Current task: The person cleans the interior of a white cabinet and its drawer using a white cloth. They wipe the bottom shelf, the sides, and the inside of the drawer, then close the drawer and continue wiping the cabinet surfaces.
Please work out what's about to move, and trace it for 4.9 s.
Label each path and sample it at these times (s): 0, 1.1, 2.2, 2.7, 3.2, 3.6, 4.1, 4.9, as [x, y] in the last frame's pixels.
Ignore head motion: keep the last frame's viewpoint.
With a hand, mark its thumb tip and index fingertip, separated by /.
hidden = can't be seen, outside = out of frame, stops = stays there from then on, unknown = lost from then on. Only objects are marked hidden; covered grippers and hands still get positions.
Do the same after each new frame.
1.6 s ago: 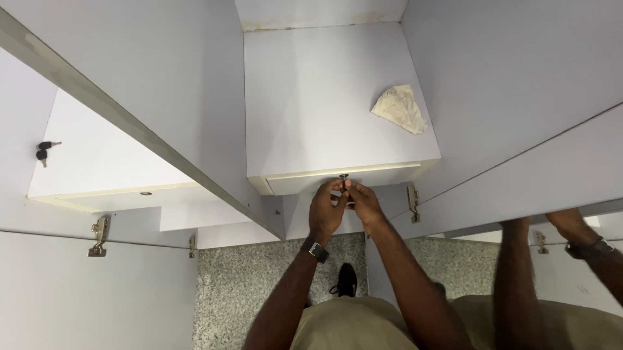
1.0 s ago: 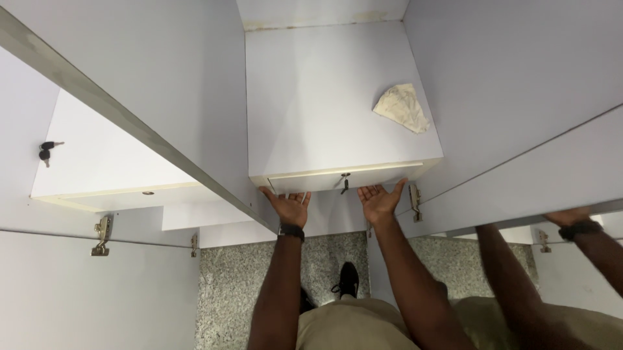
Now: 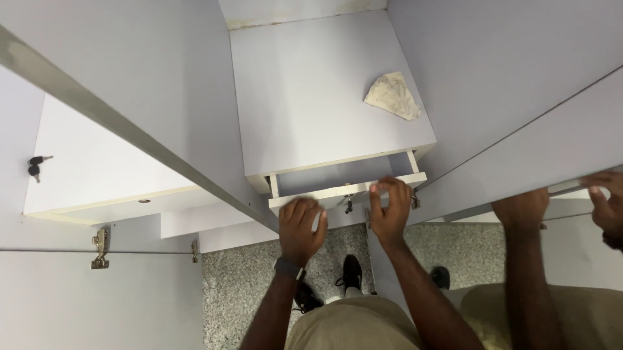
white drawer: [346, 182] [352, 221] [343, 260] [326, 268] [341, 278] [350, 276] [356, 276] [351, 278]
bunch of black-headed keys: [349, 205] [349, 205] [349, 205] outside outside outside outside [299, 287]
left hand: [321, 209]/[317, 206] [334, 288]/[326, 277] outside outside/[307, 348] outside outside outside [303, 290]/[310, 294]
right hand: [378, 185]/[379, 188] [385, 260]/[387, 259] outside outside outside outside outside [304, 280]/[302, 265]

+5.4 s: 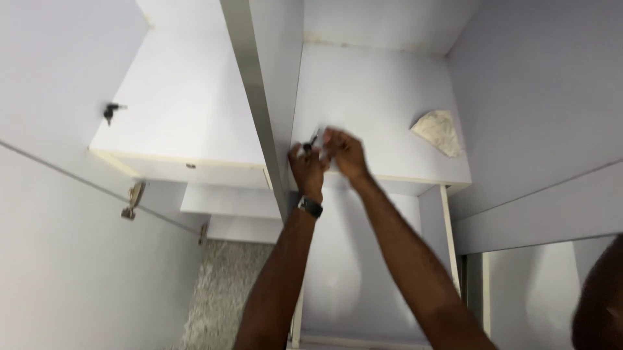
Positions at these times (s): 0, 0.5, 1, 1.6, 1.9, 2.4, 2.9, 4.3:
bunch of black-headed keys: [310, 145] [297, 128] stops
white cloth: [438, 131] [417, 133] [340, 199] [291, 185] [290, 226] [288, 309] [300, 299] outside
left hand: [315, 148]/[310, 146] [334, 165]/[328, 157] [344, 204]/[334, 182] [293, 202]/[292, 182] [292, 242]/[288, 221] [287, 321]/[285, 303] [302, 305]/[301, 300] outside
right hand: [331, 144]/[327, 131] [413, 143]/[419, 134] [347, 206]/[345, 194] [305, 212]/[290, 196] [303, 250]/[288, 246] [294, 336]/[285, 326] [317, 315]/[303, 305] outside

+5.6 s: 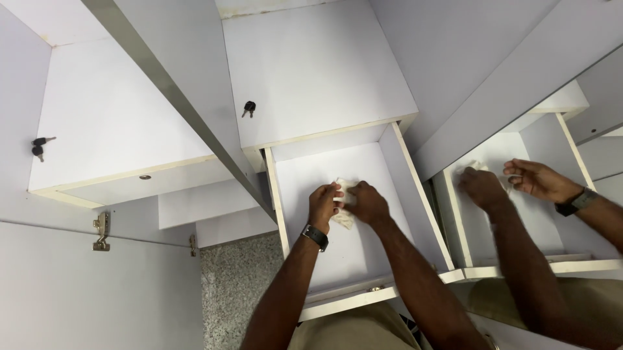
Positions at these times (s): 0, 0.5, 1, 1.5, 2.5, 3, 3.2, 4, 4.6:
white cloth: [344, 199] [341, 194] [341, 186] [328, 193] [309, 179] [273, 173] [302, 169] [355, 180] [325, 245]
left hand: [337, 188]/[341, 189] [340, 213]/[339, 209] [344, 209]/[342, 192] [329, 208]/[319, 183] [319, 198]/[311, 182] [292, 190]/[280, 176] [313, 188]/[308, 171] [359, 206]/[355, 191] [319, 253]/[310, 245]
right hand: [346, 205]/[351, 192] [349, 203]/[353, 181] [353, 192]/[357, 183] [337, 201]/[325, 192] [317, 208]/[310, 186] [287, 200]/[275, 177] [312, 192]/[306, 173] [361, 203]/[359, 185] [331, 249]/[309, 227]

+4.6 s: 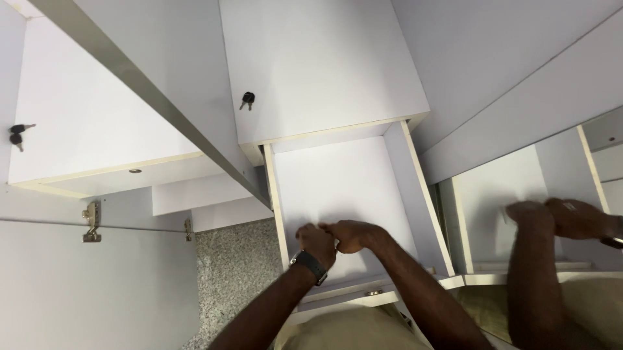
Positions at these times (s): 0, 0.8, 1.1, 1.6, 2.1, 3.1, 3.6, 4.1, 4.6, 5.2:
white cloth: [334, 241] [338, 222] [335, 199] [332, 226] [332, 228] [303, 218] [286, 212] [275, 219] [267, 179] [271, 150]
left hand: [328, 249]/[319, 239] [329, 221]/[326, 199] [324, 203]/[322, 197] [327, 234]/[322, 226] [322, 230]/[321, 228] [279, 189]/[280, 196] [275, 204]/[281, 201] [272, 230]/[265, 218] [271, 185]/[265, 179] [271, 153]/[268, 156]
right hand: [341, 246]/[319, 222] [337, 226]/[344, 215] [342, 204]/[339, 192] [331, 237]/[336, 230] [328, 236]/[332, 227] [286, 201]/[289, 212] [286, 205]/[279, 203] [284, 219]/[276, 206] [276, 189]/[268, 171] [275, 156]/[272, 138]

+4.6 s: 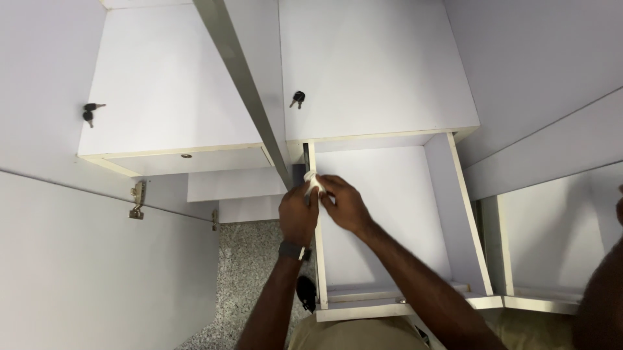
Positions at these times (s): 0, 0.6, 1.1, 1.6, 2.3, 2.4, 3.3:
white cloth: [312, 183] [317, 153] [314, 219] [323, 303] [349, 270] [368, 256] [481, 139]
left hand: [316, 188]/[310, 182] [317, 156]/[313, 159] [316, 223]/[310, 221] [322, 308]/[314, 304] [349, 277]/[341, 281] [364, 263]/[358, 261] [470, 167]/[469, 137]
right hand: [321, 194]/[315, 175] [321, 160]/[319, 142] [321, 231]/[315, 209] [336, 314]/[327, 297] [350, 292]/[351, 274] [368, 276]/[372, 258] [486, 154]/[487, 145]

